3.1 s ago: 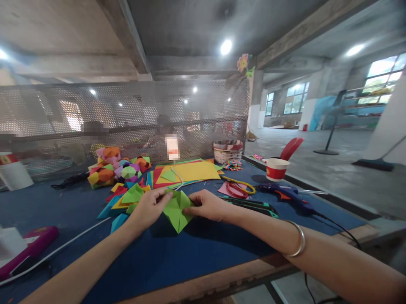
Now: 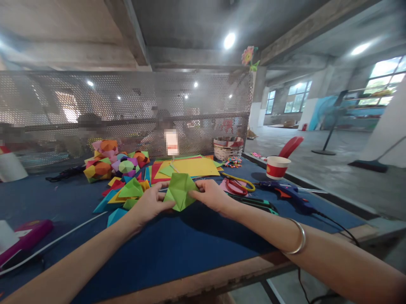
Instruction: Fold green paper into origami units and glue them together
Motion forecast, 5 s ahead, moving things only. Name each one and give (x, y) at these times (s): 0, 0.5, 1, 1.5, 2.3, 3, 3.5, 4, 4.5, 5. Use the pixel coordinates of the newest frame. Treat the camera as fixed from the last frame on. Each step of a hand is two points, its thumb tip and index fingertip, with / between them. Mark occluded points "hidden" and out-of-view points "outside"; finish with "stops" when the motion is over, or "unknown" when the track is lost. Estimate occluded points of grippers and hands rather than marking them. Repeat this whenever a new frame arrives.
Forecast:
green origami paper unit: (180, 191) (181, 193) (183, 191) (182, 200) (183, 202) (175, 196) (176, 200) (171, 199) (171, 200) (179, 198)
left hand: (181, 204)/(174, 187) (179, 197)/(173, 183) (175, 196)/(177, 181) (173, 196)/(179, 179) (177, 198)/(175, 200) (185, 196)/(182, 196) unknown
right hand: (184, 193)/(188, 197) (178, 199)/(181, 199) (182, 197)/(185, 198) (187, 207)/(189, 212) (182, 210)/(182, 208) (181, 203)/(182, 207) (182, 199)/(185, 202) (188, 202)/(179, 192) (179, 205)/(180, 206) (183, 202)/(187, 207)

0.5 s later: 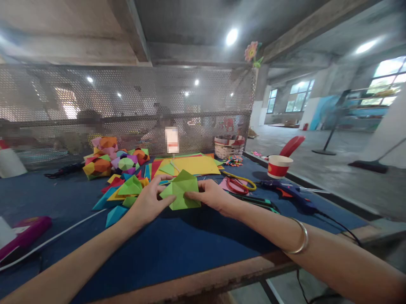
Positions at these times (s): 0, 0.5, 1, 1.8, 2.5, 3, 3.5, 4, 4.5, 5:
green origami paper unit: (181, 191) (183, 189) (183, 199) (183, 201) (176, 194) (176, 199) (172, 197) (172, 198) (179, 197) (179, 198)
left hand: (179, 196)/(174, 181) (176, 195)/(178, 179) (173, 194)/(179, 177) (178, 197)/(176, 198) (186, 194)/(182, 194) unknown
right hand: (179, 197)/(181, 197) (183, 196)/(185, 197) (187, 205)/(190, 210) (183, 208)/(183, 206) (182, 202)/(182, 206) (183, 197)/(185, 200) (189, 200)/(179, 191) (180, 203)/(180, 205) (183, 201)/(188, 206) (185, 203)/(185, 206)

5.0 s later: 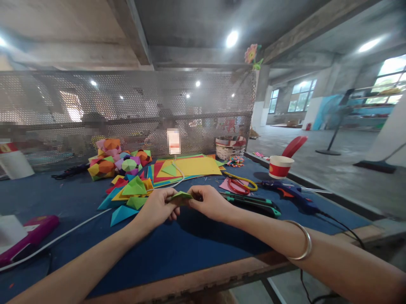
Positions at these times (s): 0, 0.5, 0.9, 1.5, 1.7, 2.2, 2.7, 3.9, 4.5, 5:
left hand: (187, 199)/(181, 206) (187, 199)/(182, 207) (184, 197)/(178, 206) (183, 197)/(178, 205) (181, 196)/(175, 205) (180, 201)/(172, 208) (178, 196)/(172, 200) (184, 192)/(180, 197) (182, 188)/(181, 194) (183, 187)/(181, 193)
right hand: (186, 203)/(187, 205) (188, 199)/(187, 201) (188, 197)/(188, 200) (190, 196)/(189, 199) (191, 196)/(190, 200) (188, 197)/(189, 200) (192, 195)/(191, 199) (191, 201)/(185, 199) (185, 198)/(189, 202) (183, 195)/(190, 206)

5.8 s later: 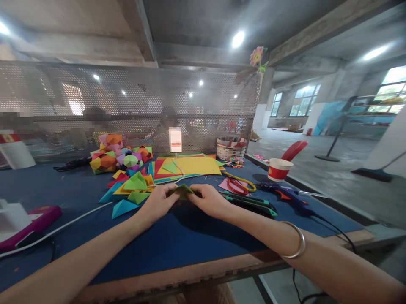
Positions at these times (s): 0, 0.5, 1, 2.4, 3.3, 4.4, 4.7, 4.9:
green origami paper unit: (183, 192) (188, 188) (187, 185) (185, 190) (178, 189) (139, 186) stops
left hand: (187, 191)/(182, 198) (186, 189)/(179, 198) (182, 187)/(179, 191) (182, 193)/(176, 197) (195, 210)/(170, 226) (189, 207)/(171, 225) (186, 199)/(168, 216) (177, 178)/(179, 196)
right hand: (185, 194)/(190, 202) (185, 190)/(187, 196) (187, 189)/(188, 195) (186, 193)/(188, 198) (182, 188)/(184, 190) unknown

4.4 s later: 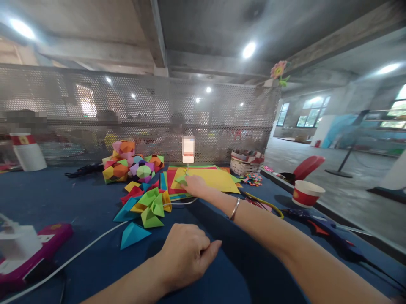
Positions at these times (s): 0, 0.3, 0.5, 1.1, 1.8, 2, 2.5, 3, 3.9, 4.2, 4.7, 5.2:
creased green paper square: (184, 180) (183, 179) (184, 182) (203, 214) (205, 228) (206, 228) (211, 211) (215, 208) (215, 211) stops
left hand: (219, 242)/(198, 263) (216, 232)/(194, 252) (203, 204)/(203, 223) (201, 216)/(207, 212) (214, 214)/(205, 217) (214, 213)/(204, 215) (201, 231)/(197, 229) (200, 238)/(196, 242) (199, 236)/(196, 246) (196, 239)/(197, 239) (197, 241)/(198, 236) (201, 233)/(194, 239)

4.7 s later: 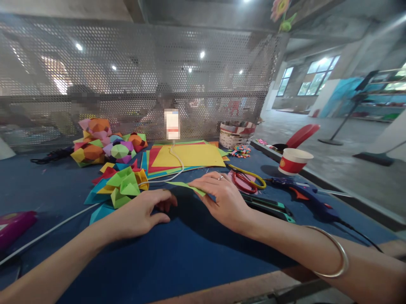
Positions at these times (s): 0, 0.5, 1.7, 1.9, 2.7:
creased green paper square: (188, 187) (188, 188) (183, 199) (180, 211) (184, 214)
left hand: (169, 217)/(172, 212) (172, 210)/(166, 216) unknown
right hand: (197, 190)/(187, 187) (197, 190)/(186, 187) (197, 203)/(183, 202) (195, 214)/(181, 218) (191, 229)/(184, 232)

